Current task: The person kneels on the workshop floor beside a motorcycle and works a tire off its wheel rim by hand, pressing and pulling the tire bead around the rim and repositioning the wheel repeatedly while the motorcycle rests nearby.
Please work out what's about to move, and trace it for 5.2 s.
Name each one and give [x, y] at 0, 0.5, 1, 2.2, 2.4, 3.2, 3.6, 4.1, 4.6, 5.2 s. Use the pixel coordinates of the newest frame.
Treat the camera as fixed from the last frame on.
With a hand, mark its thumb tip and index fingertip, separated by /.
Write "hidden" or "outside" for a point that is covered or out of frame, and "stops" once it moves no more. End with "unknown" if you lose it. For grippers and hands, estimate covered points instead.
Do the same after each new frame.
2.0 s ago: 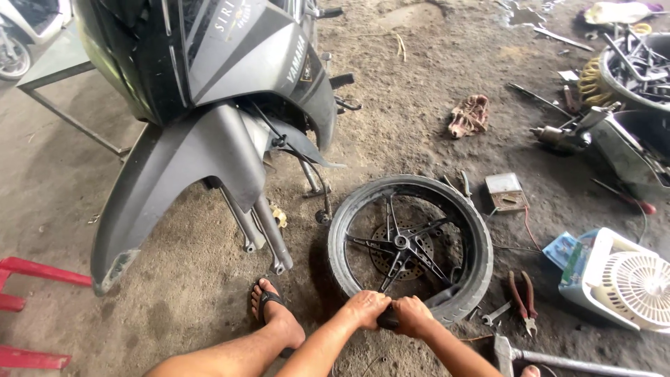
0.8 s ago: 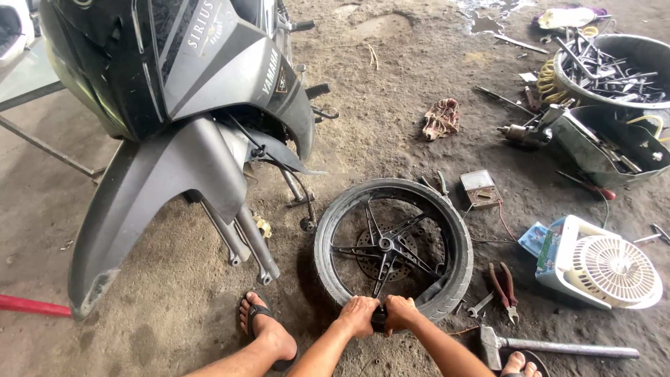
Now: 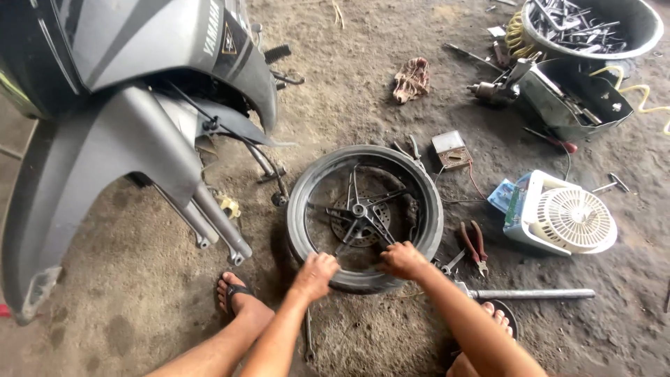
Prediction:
left hand: [325, 283]/[334, 270] [357, 304]/[360, 261] [356, 300]/[357, 267] [354, 298]/[362, 271] [357, 298]/[361, 275] [361, 294]/[358, 283] [360, 301]/[360, 275] [345, 305]/[353, 278] [346, 299]/[357, 282] [357, 296]/[358, 277]
right hand: [382, 269]/[385, 259] [370, 271]/[372, 267] [366, 273]/[371, 270] [372, 291]/[376, 274] [372, 289]/[376, 277] [374, 296]/[375, 282] [376, 294]/[378, 280] [378, 291]/[379, 279] [386, 291]/[380, 279] [374, 295]/[373, 274]

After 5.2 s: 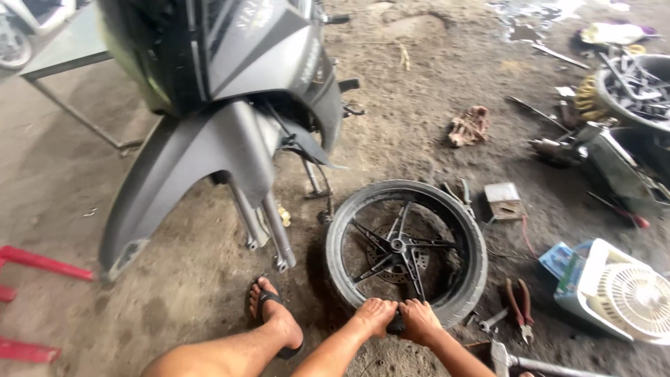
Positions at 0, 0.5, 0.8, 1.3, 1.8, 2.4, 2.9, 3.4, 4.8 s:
left hand: [382, 330]/[387, 311] [382, 333]/[391, 316] [384, 329]/[390, 314] [395, 338]/[390, 315] [374, 328]/[378, 311] [388, 317]/[390, 295] [391, 326]/[397, 298] [396, 322]/[391, 296] [330, 312]/[323, 308]
right hand: [399, 334]/[402, 311] [427, 342]/[428, 310] [412, 335]/[411, 322] [406, 331]/[409, 322] [409, 336]/[408, 318] [391, 326]/[395, 305] [429, 312]/[435, 290] [422, 327]/[428, 295] [474, 296]/[477, 291]

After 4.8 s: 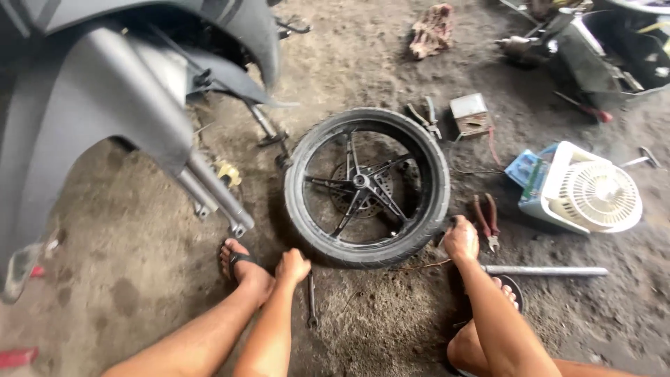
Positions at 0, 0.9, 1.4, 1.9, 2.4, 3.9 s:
motorcycle wheel with tire: [366, 187] [374, 174] [385, 170] [380, 180] [378, 186] [378, 186]
left hand: [307, 263]/[301, 259] [354, 214]/[364, 235] [354, 205]/[365, 232] [367, 230]/[366, 244] [426, 275]/[428, 286] [367, 260]/[377, 235]
right hand: [450, 227]/[452, 221] [452, 201]/[447, 194] [435, 237]/[437, 236] [468, 210]/[475, 206] [503, 192]/[506, 192] outside

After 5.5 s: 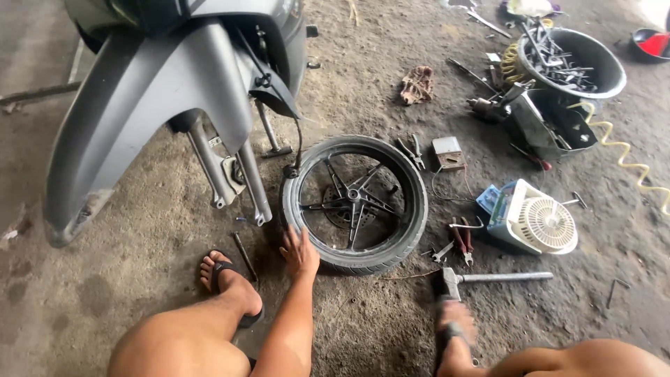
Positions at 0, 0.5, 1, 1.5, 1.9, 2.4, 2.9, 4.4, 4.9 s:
motorcycle wheel with tire: [355, 203] [374, 209] [377, 215] [401, 210] [411, 202] [407, 204] [408, 207] [411, 205] [410, 201]
metal tire lever: hidden [440, 222] [400, 220] [420, 231] [417, 237] [362, 212] [350, 208] stops
left hand: [308, 245]/[305, 231] [316, 236]/[314, 250] [324, 244]/[314, 263] [337, 213]/[323, 209] [352, 173]/[339, 173] [349, 204]/[328, 210] [338, 233]/[328, 232] [321, 205]/[330, 226] [324, 197]/[335, 218]
right hand: [594, 353]/[586, 349] [444, 230]/[433, 223] [399, 223]/[407, 227] [413, 236]/[416, 243] [411, 239]/[414, 244] [363, 218]/[364, 221] [346, 216]/[355, 220] [338, 205]/[352, 215] [338, 207]/[353, 216]

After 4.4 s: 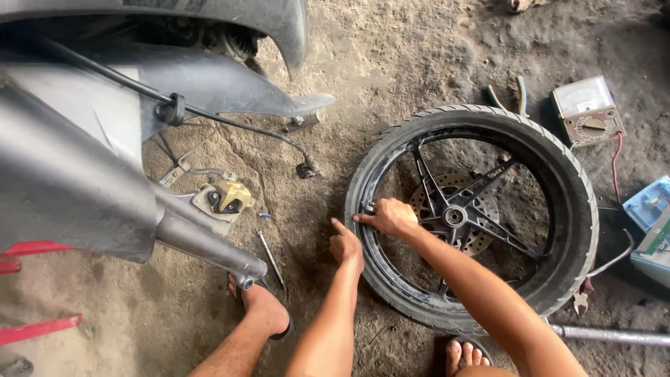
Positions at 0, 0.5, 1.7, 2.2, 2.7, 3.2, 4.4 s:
metal tire lever: [372, 207] [369, 211] [379, 219] [411, 271] [405, 276] [396, 270] [398, 291]
left hand: [333, 218]/[350, 237] [333, 218]/[353, 237] [333, 219]/[341, 227] [335, 218]/[343, 225] [336, 218]/[345, 226] [337, 218]/[344, 227] [349, 240]/[348, 249]
right hand: [356, 220]/[380, 222] [356, 221]/[380, 223] [387, 219]/[400, 220] [411, 279]/[414, 277] [405, 287]/[406, 284] [402, 294]/[403, 284] [398, 306]/[407, 312]

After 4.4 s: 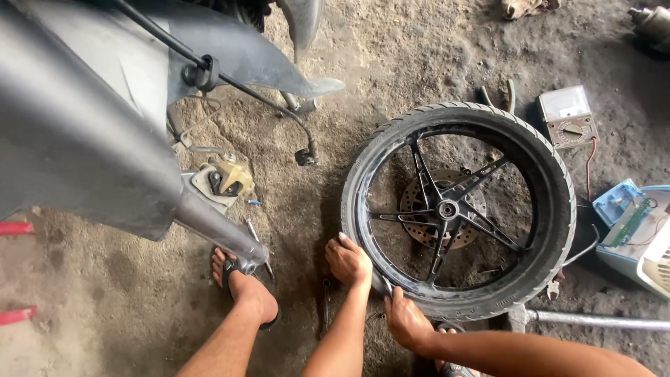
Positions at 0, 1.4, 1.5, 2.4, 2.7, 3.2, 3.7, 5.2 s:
motorcycle wheel with tire: [457, 210] [461, 217] [462, 219] stops
metal tire lever: [387, 287] [387, 165] [388, 163] [371, 139] [379, 143] [377, 141] [377, 144] [398, 119]
left hand: [342, 234]/[339, 243] [350, 235]/[340, 237] [350, 235]/[340, 237] [350, 234]/[339, 237] [350, 234]/[339, 237] [351, 233]/[335, 236] [374, 204]/[341, 178] [353, 150]/[355, 169]
right hand: [386, 301]/[395, 308] [381, 166]/[382, 166] [380, 166]/[383, 166] [362, 121]/[368, 124] [378, 112]/[380, 119] [386, 100]/[382, 114] [382, 116]/[381, 117] [406, 109]/[401, 107]

